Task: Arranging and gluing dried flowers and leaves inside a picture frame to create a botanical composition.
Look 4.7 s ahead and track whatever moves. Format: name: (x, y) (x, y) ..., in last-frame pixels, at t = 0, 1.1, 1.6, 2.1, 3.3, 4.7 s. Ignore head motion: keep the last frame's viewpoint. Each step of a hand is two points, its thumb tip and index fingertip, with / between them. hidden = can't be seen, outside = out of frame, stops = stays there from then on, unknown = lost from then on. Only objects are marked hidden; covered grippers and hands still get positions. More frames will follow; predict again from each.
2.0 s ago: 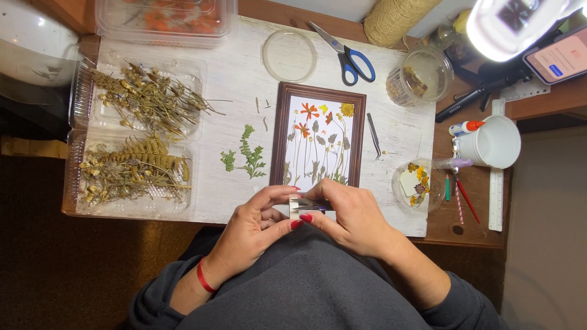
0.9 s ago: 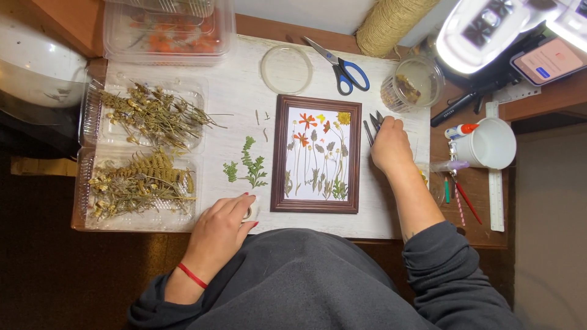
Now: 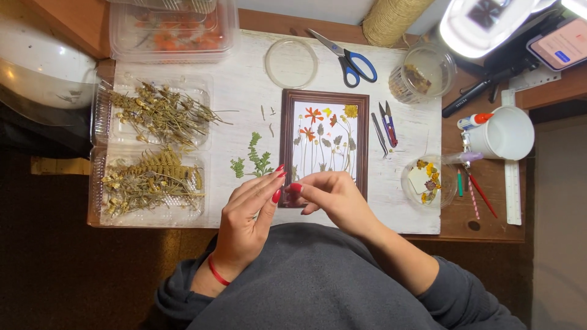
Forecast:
left hand: (275, 196)/(282, 176) (274, 197)/(279, 178) (274, 196)/(279, 179) (274, 197)/(278, 181) (274, 197)/(280, 181) (241, 179)/(295, 194)
right hand: (303, 186)/(293, 190) (290, 190)/(283, 191) (289, 193)/(285, 186) (287, 194)/(283, 186) (292, 191)/(284, 190) (301, 201)/(301, 187)

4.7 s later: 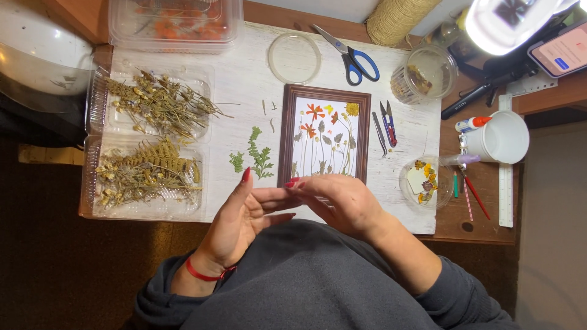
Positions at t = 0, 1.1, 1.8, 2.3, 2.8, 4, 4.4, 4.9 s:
curved metal tweezers: (380, 133) (380, 133) (380, 133) (380, 133) (380, 133) (395, 116) (393, 124) (372, 119)
left hand: (242, 172)/(295, 189) (240, 170)/(297, 204) (237, 173)/(284, 195) (197, 163)/(242, 168) (208, 166)/(249, 172) (239, 172)/(271, 174) (249, 171)/(278, 171) (311, 149)/(309, 114)
right hand: (302, 196)/(303, 182) (309, 209)/(305, 189) (305, 195)/(314, 176) (271, 189)/(277, 182) (324, 156)/(326, 151) (386, 136)/(394, 129) (376, 137)/(380, 129) (357, 131)/(359, 126)

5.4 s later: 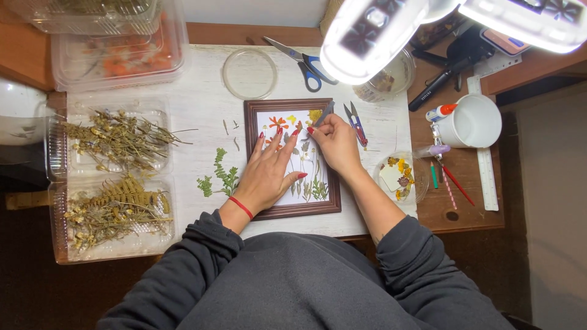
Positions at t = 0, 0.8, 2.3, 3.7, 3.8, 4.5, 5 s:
curved metal tweezers: (318, 122) (317, 120) (317, 124) (302, 147) (302, 147) (321, 129) (355, 118)
left hand: (305, 173)/(293, 133) (306, 171)/(290, 134) (307, 165)/(287, 124) (307, 174)/(282, 123) (306, 173)/(283, 122) (306, 173)/(284, 123) (297, 163)/(280, 118)
right hand: (312, 130)/(317, 128) (310, 130)/(316, 128) (310, 132)/(317, 133) (308, 154)/(306, 152) (309, 154)/(306, 152) (316, 135)/(323, 128) (352, 123)/(352, 126)

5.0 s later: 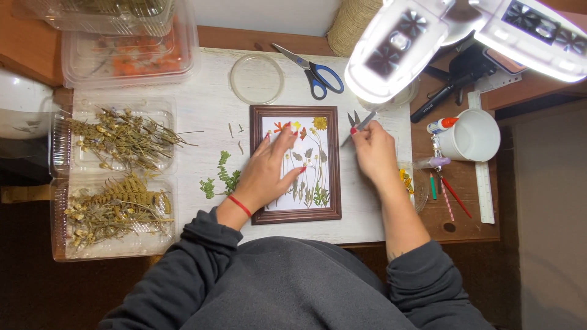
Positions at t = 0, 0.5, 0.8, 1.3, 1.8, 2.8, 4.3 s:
curved metal tweezers: (359, 128) (354, 148) hidden hidden hidden hidden hidden
left hand: (300, 169)/(286, 124) (267, 184)/(247, 142) (259, 193)/(239, 152) (257, 195)/(233, 156) (258, 196)/(234, 157) (261, 196)/(236, 158) (288, 173)/(290, 147)
right hand: (355, 133)/(355, 135) (355, 144)/(364, 151) (323, 144)/(324, 139) (302, 147)/(299, 142) (300, 148)/(299, 143) (300, 149)/(301, 142) (321, 143)/(329, 133)

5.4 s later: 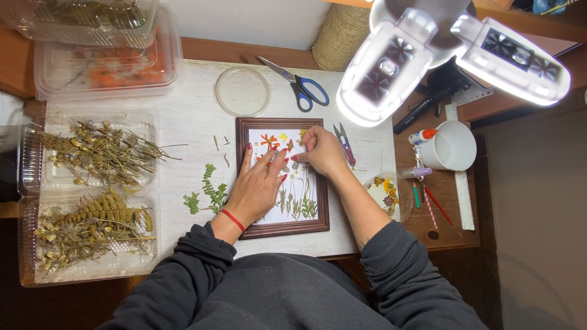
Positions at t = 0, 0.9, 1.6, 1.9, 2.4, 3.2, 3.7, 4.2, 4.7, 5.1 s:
left hand: (280, 179)/(282, 151) (266, 168)/(263, 137) (257, 172)/(246, 141) (256, 175)/(245, 144) (274, 184)/(276, 156) (276, 180)/(280, 156) (264, 175)/(260, 144) (261, 173)/(252, 144) (261, 173)/(253, 145) (257, 176)/(266, 161)
right hand: (294, 161)/(306, 146) (291, 162)/(293, 149) (289, 163)/(296, 147) (291, 162)/(298, 148) (301, 161)/(306, 144) (291, 162)/(303, 140) (289, 162)/(299, 140) (289, 162)/(299, 143) (291, 161)/(300, 145) (289, 169)/(300, 157)

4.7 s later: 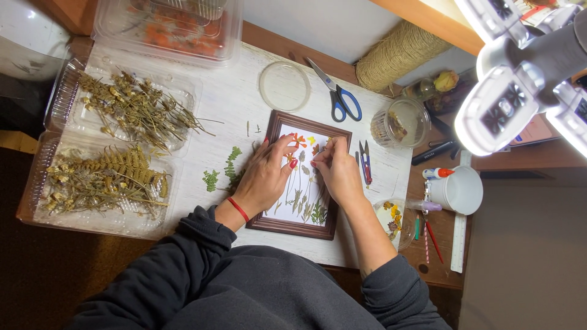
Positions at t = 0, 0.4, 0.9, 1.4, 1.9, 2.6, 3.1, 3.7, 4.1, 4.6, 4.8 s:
curved metal tweezers: (357, 160) (357, 160) (357, 160) (357, 160) (355, 167) (363, 187) (350, 211) (323, 245) (315, 261) (318, 242) (324, 233)
small piece of white tape backing: hidden (310, 170) (307, 188) (307, 189) (307, 205) (308, 247) (306, 266) (302, 286) (299, 287) (297, 279) (296, 274)
left hand: (290, 165)/(290, 136) (286, 167)/(295, 155) (297, 184)/(301, 168) (295, 184)/(300, 169) (298, 202)/(305, 180) (299, 240)/(312, 217) (297, 258)/(310, 235) (298, 277)/(313, 260) (295, 278)/(311, 260) (292, 270)/(306, 256) (293, 265)/(307, 252)
right hand: (316, 161)/(330, 147) (317, 168)/(334, 159) (314, 195)/(329, 205) (331, 185)/(341, 182) (351, 175)/(360, 177) (352, 198)/(356, 174) (334, 221)/(333, 209) (320, 252)/(314, 243) (319, 264)/(309, 255) (316, 250)/(314, 244) (319, 242)/(319, 238)

